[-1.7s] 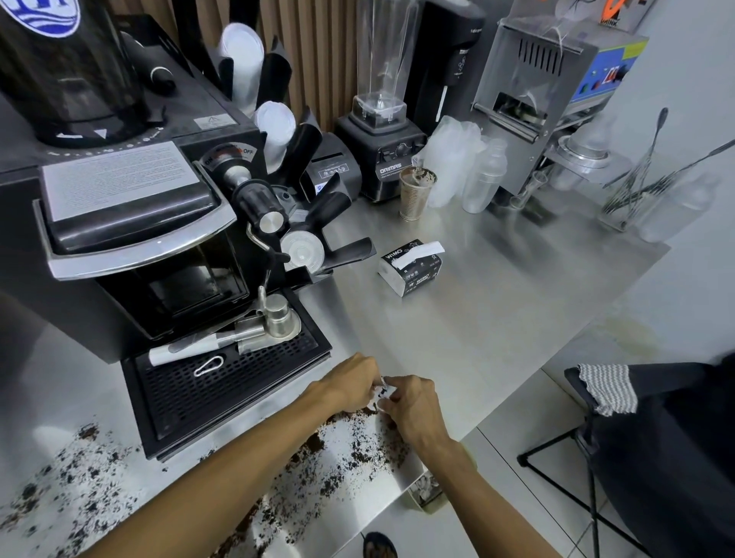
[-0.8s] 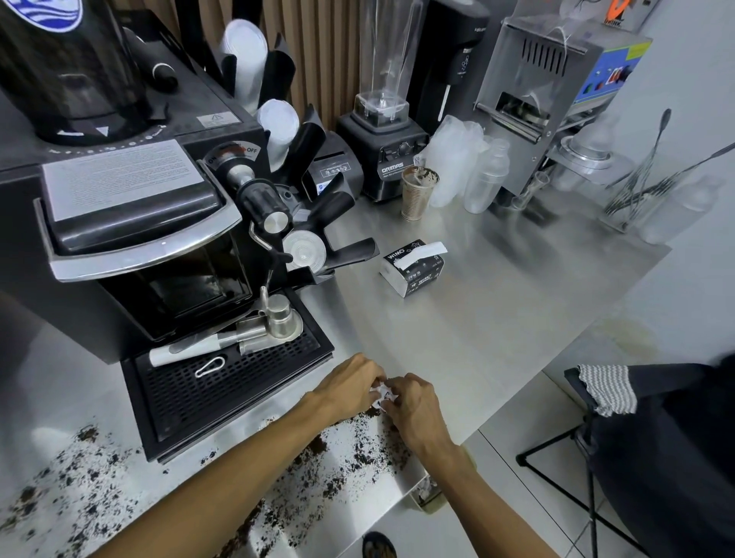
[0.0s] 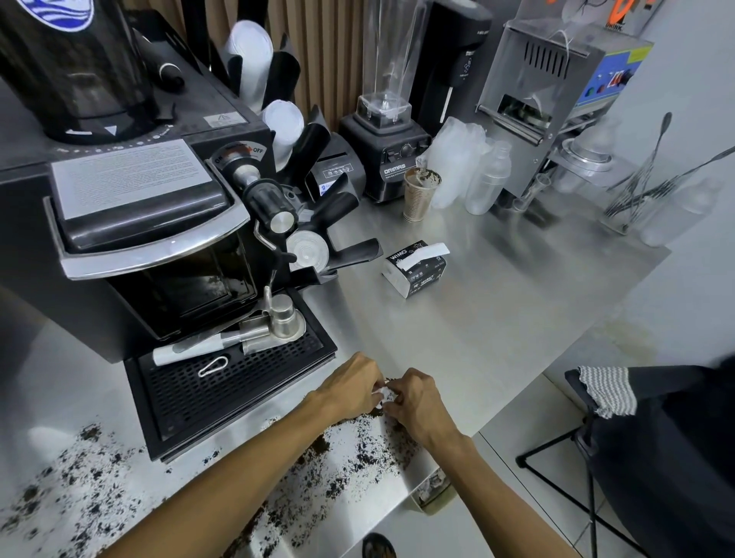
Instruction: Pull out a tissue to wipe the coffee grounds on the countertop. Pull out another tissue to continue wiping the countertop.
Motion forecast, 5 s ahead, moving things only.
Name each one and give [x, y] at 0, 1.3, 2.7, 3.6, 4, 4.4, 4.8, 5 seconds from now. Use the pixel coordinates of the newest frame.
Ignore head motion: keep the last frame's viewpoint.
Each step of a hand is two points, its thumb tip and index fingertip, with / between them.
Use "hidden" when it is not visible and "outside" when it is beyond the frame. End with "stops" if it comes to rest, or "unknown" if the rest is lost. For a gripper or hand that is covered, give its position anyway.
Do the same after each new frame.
crumpled white tissue: [386, 394] [413, 388] [469, 463] [461, 465] hidden hidden hidden hidden
left hand: [380, 390]/[372, 394] [418, 382]/[411, 370] [463, 462]/[459, 459] [454, 454]/[452, 455] [522, 430]/[518, 433] [562, 366]/[551, 369] [444, 307]/[409, 282] [432, 293]/[384, 250]
right hand: [385, 403]/[379, 386] [418, 394]/[425, 398] [470, 468]/[471, 466] [467, 455]/[466, 458] [529, 432]/[534, 438] [563, 364]/[563, 366] [468, 294]/[465, 278] [444, 272]/[437, 249]

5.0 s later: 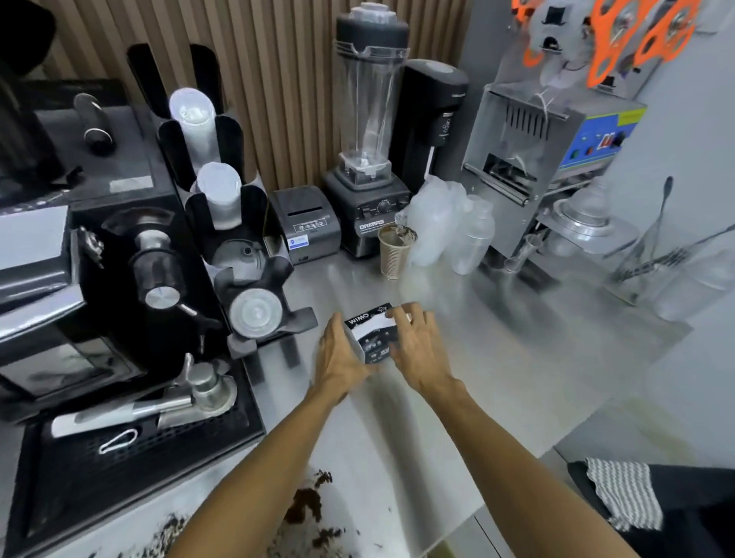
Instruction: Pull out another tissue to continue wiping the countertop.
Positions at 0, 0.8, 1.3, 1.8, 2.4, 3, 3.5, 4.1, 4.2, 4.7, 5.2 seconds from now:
black tissue pack: [373, 336] [379, 393] [384, 385] stops
white tissue sheet: [373, 326] [366, 341] [346, 352] [181, 514] outside outside outside outside outside outside outside
coffee grounds: [161, 541] [161, 541] [161, 541] [161, 541] [161, 541] [161, 541] [161, 541] [161, 541] [161, 541] outside outside
left hand: [386, 367]/[339, 313] [369, 420]/[345, 375] [332, 427]/[293, 348] outside outside outside outside outside outside outside outside
right hand: [399, 344]/[393, 318] [392, 312]/[391, 308] [361, 365]/[355, 346] [213, 482]/[216, 440] outside outside outside outside outside outside outside

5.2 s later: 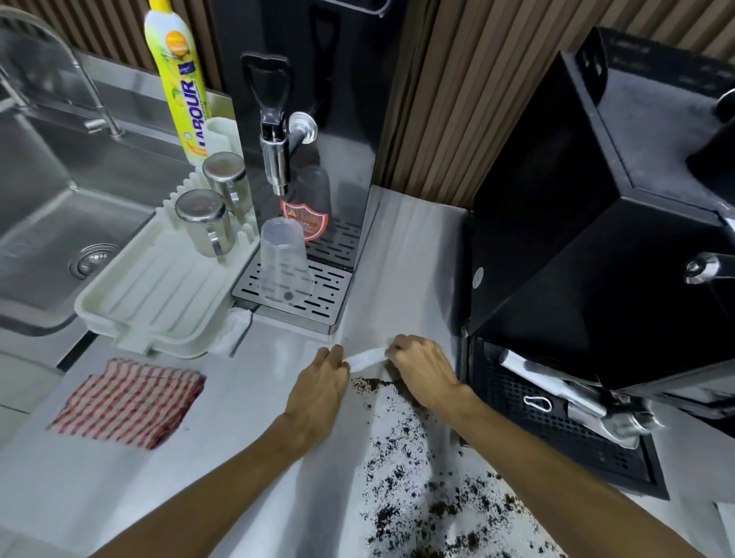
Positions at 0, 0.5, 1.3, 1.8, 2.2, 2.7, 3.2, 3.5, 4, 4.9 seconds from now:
white tissue sheet: [366, 359] [354, 367] [399, 351] [418, 411] [420, 375] [422, 384] [419, 263] [424, 228] [421, 217] [409, 318]
coffee grounds: [413, 472] [432, 510] [432, 510] [442, 519] [453, 523] stops
left hand: [346, 386]/[344, 379] [329, 398]/[334, 385] [377, 360]/[376, 358] [381, 416]/[398, 409] [389, 373]/[399, 367] [384, 378]/[398, 373] [385, 265]/[396, 257] [392, 227]/[398, 218] [403, 215]/[409, 214] [380, 324]/[390, 314]
right hand: [402, 370]/[397, 368] [388, 361]/[377, 360] [430, 347]/[422, 344] [439, 422]/[436, 418] [452, 373]/[438, 369] [458, 384]/[447, 376] [450, 263]/[439, 255] [453, 231]/[444, 225] [439, 219]/[435, 219] [437, 323]/[427, 326]

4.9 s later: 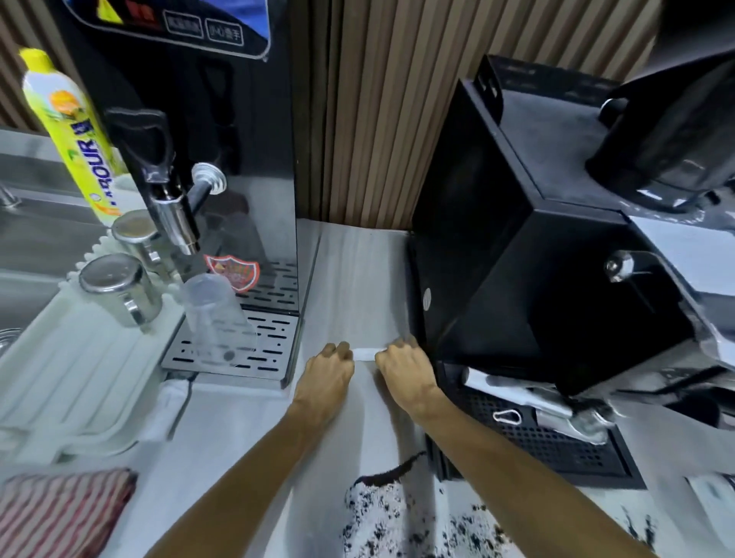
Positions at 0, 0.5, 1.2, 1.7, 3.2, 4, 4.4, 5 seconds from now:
white tissue sheet: [365, 354] [373, 381] [382, 455] [380, 450] [354, 506] outside outside outside
coffee grounds: [408, 512] [408, 512] outside outside outside outside outside outside
left hand: [336, 367]/[345, 354] [340, 382]/[345, 375] [340, 494]/[346, 478] [332, 503]/[339, 485] [328, 553]/[325, 545] outside outside outside
right hand: [395, 354]/[385, 359] [415, 385]/[404, 383] [424, 452]/[415, 441] [420, 454]/[411, 446] [407, 470]/[398, 485] [345, 530]/[345, 551] [374, 541]/[376, 554] [384, 548]/[372, 546]

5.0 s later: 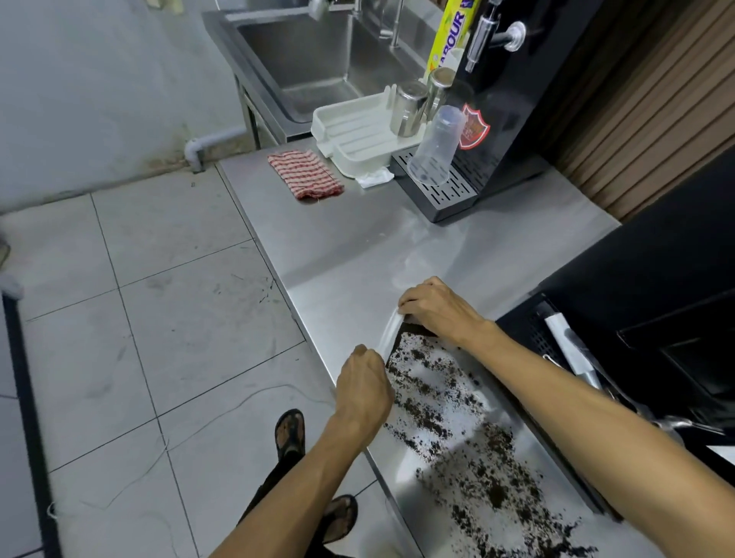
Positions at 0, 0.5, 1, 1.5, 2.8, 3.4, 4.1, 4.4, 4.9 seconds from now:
white tissue sheet: [390, 334] [418, 341] [425, 354] [427, 362] [432, 367] [435, 383] [432, 382] [429, 381] [431, 388]
coffee grounds: [454, 426] [467, 441] [470, 452] [471, 465] [471, 470] [459, 485] [454, 482] stops
left hand: [375, 374]/[380, 381] [387, 373]/[395, 379] [410, 366]/[396, 377] [402, 363]/[400, 361] [409, 369]/[416, 361] [417, 381]/[414, 368] [409, 368]/[412, 359] [411, 372]/[431, 357] [421, 384]/[424, 376]
right hand: [407, 324]/[403, 317] [449, 325]/[434, 319] [465, 354]/[452, 357] [474, 371]/[456, 366] [472, 373]/[451, 365] [428, 396]/[452, 353] [431, 388]/[435, 366] [433, 383]/[434, 362] [436, 388]/[435, 369]

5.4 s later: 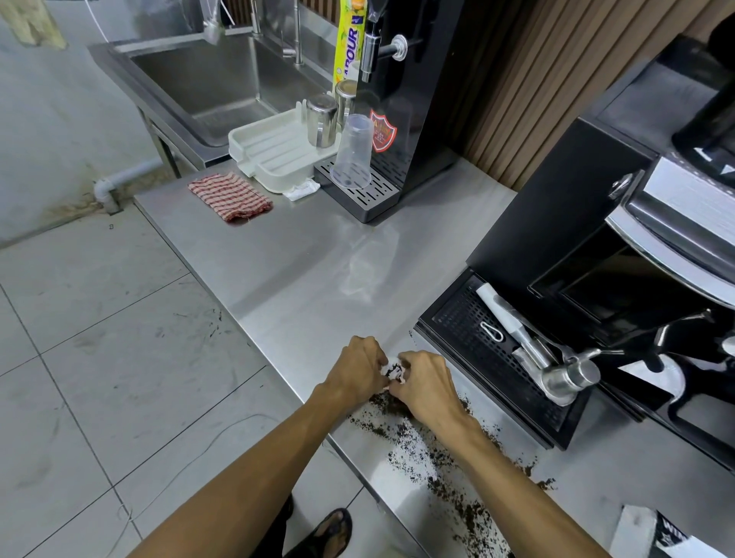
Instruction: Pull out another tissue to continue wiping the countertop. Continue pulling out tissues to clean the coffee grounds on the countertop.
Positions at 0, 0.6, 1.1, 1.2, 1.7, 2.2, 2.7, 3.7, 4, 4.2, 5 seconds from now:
white tissue sheet: [394, 373] [394, 372] [395, 373] [394, 373] [391, 371] [433, 397] outside outside outside outside hidden
left hand: [389, 379]/[382, 360] [374, 375]/[378, 369] [389, 368]/[388, 359] [387, 367]/[382, 368] [384, 370]/[378, 370] [433, 403]/[425, 397] outside outside outside outside outside
right hand: [394, 385]/[403, 379] [385, 382]/[397, 353] [387, 378]/[393, 356] [387, 378]/[392, 357] [386, 376]/[396, 356] [436, 404]/[440, 390] outside outside outside outside outside

